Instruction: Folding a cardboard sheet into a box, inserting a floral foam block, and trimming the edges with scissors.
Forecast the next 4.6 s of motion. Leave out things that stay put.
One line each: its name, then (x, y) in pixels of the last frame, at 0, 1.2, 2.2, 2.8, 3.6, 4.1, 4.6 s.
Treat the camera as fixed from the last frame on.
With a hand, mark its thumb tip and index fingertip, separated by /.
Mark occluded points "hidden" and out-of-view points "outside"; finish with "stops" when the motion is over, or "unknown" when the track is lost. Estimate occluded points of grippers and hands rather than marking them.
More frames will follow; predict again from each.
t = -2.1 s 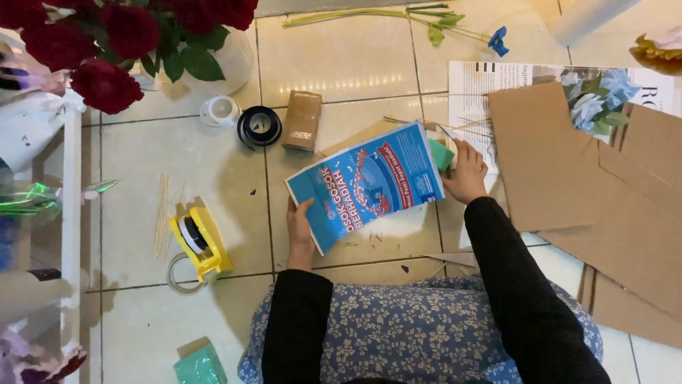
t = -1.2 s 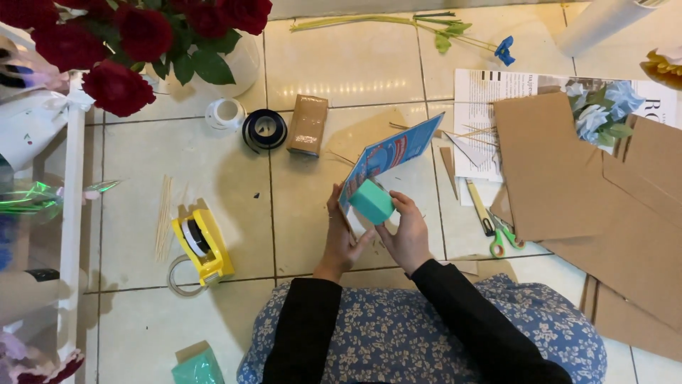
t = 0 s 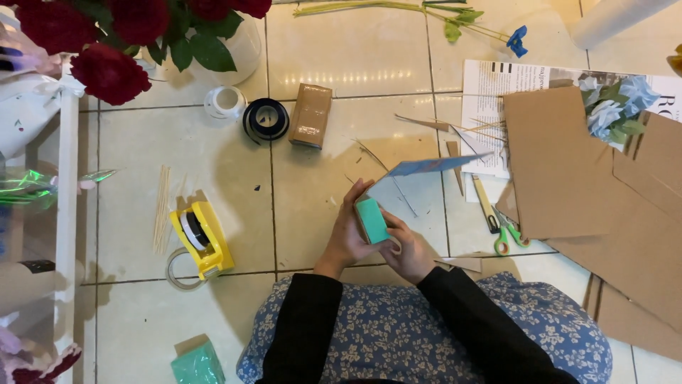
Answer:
blue printed cardboard sheet with brown back: (405, 170) (391, 206) (409, 258) (408, 225) (381, 234) (388, 236) (403, 248)
green floral foam block: (371, 221) (333, 199) (377, 207) (374, 217) (370, 221) (378, 221) (364, 206)
left hand: (399, 244)/(364, 181) (366, 210)/(331, 183) (392, 240)/(363, 183) (392, 228)/(370, 209) (389, 229)/(369, 208) (396, 227)/(373, 213) (385, 215)/(359, 201)
right hand: (379, 241)/(391, 231) (449, 219)/(421, 190) (380, 232)/(390, 206) (398, 235)/(390, 203) (360, 246)/(389, 210) (362, 242)/(390, 208) (392, 226)/(385, 211)

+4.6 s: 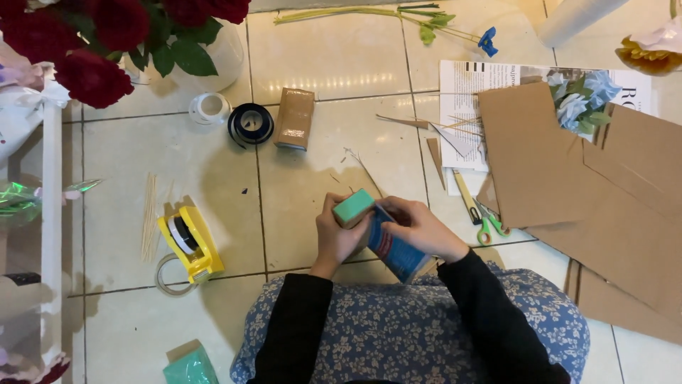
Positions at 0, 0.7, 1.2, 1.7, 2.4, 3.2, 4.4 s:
blue printed cardboard sheet with brown back: (392, 245) (383, 228) (376, 235) (367, 231) (369, 222) (366, 219) (360, 222)
left hand: (373, 215)/(347, 202) (360, 193)/(345, 179) (361, 185)/(347, 177) (351, 199)/(342, 177) (354, 199)/(343, 179) (352, 193)/(337, 178) (348, 191)/(333, 174)
right hand: (380, 224)/(373, 211) (370, 187)/(367, 181) (355, 181)/(362, 170) (361, 176)/(377, 171) (393, 207)/(398, 212) (343, 175)/(347, 180) (376, 214)/(382, 217)

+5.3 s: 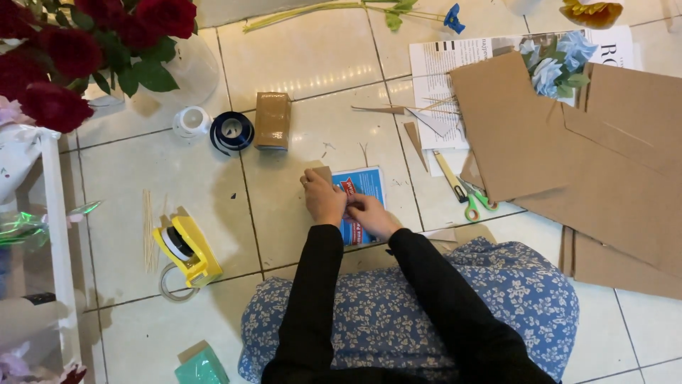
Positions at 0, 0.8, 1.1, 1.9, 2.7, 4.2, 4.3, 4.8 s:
blue printed cardboard sheet with brown back: (355, 197) (357, 201) (354, 201) (348, 212) (349, 201) (325, 202) (325, 202) (333, 195)
pale yellow utility knife: (450, 176) (450, 176) (450, 176) (450, 176) (450, 176) (332, 194) (325, 193) (319, 200)
left hand: (333, 187)/(312, 175) (335, 188)/(317, 177) (337, 179)/(312, 175) (337, 183)/(318, 183) (329, 189)/(311, 180) (301, 188)/(295, 174) stops
right hand: (346, 211)/(337, 204) (325, 226)/(331, 202) (324, 226)/(330, 203) (343, 197)/(350, 193) (330, 217)/(328, 209) (339, 207)/(336, 194) (336, 209)/(330, 193) (326, 216)/(318, 194)

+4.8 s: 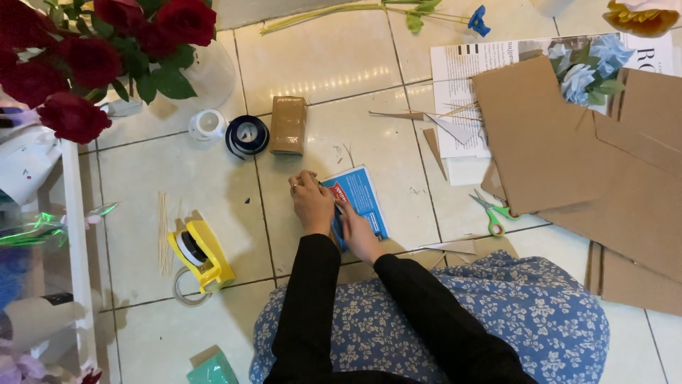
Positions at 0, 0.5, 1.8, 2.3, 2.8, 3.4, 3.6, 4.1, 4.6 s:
blue printed cardboard sheet with brown back: (350, 199) (352, 202) (345, 205) (362, 199) (381, 195) (382, 198) (382, 200) (381, 199) (389, 215)
green floral foam block: hidden hidden hidden (321, 214) (357, 223) (358, 225) (360, 224) (351, 229) (364, 229)
pale yellow utility knife: (338, 206) hidden (350, 204) (460, 157) (409, 198) (406, 192) (405, 192) (495, 190) (417, 186)
left hand: (320, 189)/(314, 179) (318, 186)/(315, 179) (317, 193)/(293, 174) (339, 215)/(314, 216) (375, 218)/(334, 206) (374, 222)/(339, 202) (375, 220)/(342, 198) (371, 223)/(328, 199) (379, 225)/(346, 198)
right hand: (343, 220)/(335, 199) (334, 225)/(331, 202) (350, 216)/(349, 215) (427, 174)/(434, 178) (375, 212)/(388, 211) (359, 217)/(384, 215) (361, 217)/(384, 213) (461, 183)/(468, 205) (402, 211)/(415, 206)

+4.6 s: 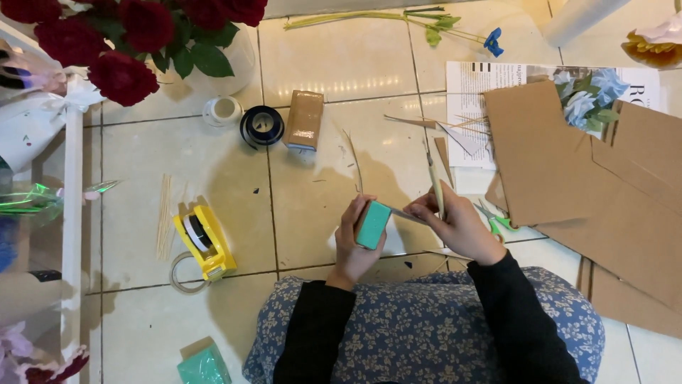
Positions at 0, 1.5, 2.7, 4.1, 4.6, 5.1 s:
blue printed cardboard sheet with brown back: (399, 213) (411, 227) (401, 201) (376, 209) (370, 214) (334, 231)
green floral foam block: (373, 225) (391, 229) (372, 227) hidden hidden (300, 198)
pale yellow utility knife: (436, 185) (397, 191) (416, 199) (357, 178) (354, 185) (363, 150)
left hand: (386, 223)/(359, 192) (412, 258)/(391, 203) (412, 248)/(380, 204) (346, 196)/(331, 201) (336, 201)/(321, 206) (311, 212)/(297, 212)
right hand: (413, 209)/(425, 206) (407, 253)/(409, 208) (397, 216)/(401, 222) (335, 218)/(356, 197) (336, 217)/(350, 202) (345, 179)/(353, 173)

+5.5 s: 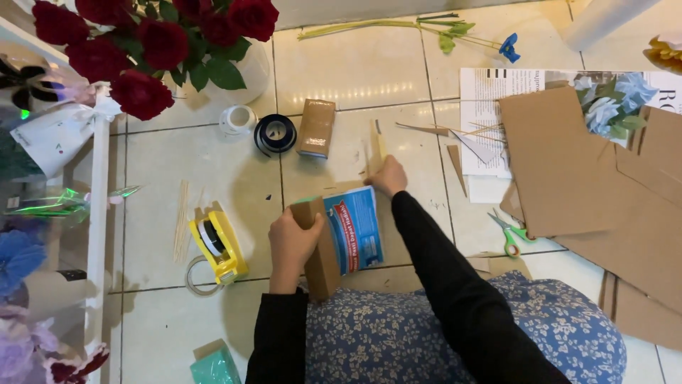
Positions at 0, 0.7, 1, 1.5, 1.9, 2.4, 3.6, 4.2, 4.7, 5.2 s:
blue printed cardboard sheet with brown back: (341, 237) (360, 209) (359, 209) (359, 214) (361, 204) (362, 200) (359, 205) (362, 202) stops
pale yellow utility knife: (382, 145) (387, 180) (399, 186) (403, 185) (400, 187) (372, 205) (373, 197) (355, 206) hidden hidden
left hand: (316, 214)/(301, 215) (340, 185)/(327, 183) (340, 186)/(314, 179) (339, 191)/(316, 174) (335, 192)/(332, 175) (332, 189)/(327, 179) (335, 194)/(320, 173) (335, 197)/(325, 178) (332, 190)/(326, 180) (332, 190)/(326, 180)
right hand: (366, 184)/(383, 168) (383, 192)/(386, 205) (377, 212)/(398, 208) (382, 211)/(401, 210) (380, 211)/(392, 212) (346, 235)/(361, 218) (372, 209)/(373, 209) (358, 217)/(354, 201) (353, 220)/(348, 203) (355, 227)/(348, 206)

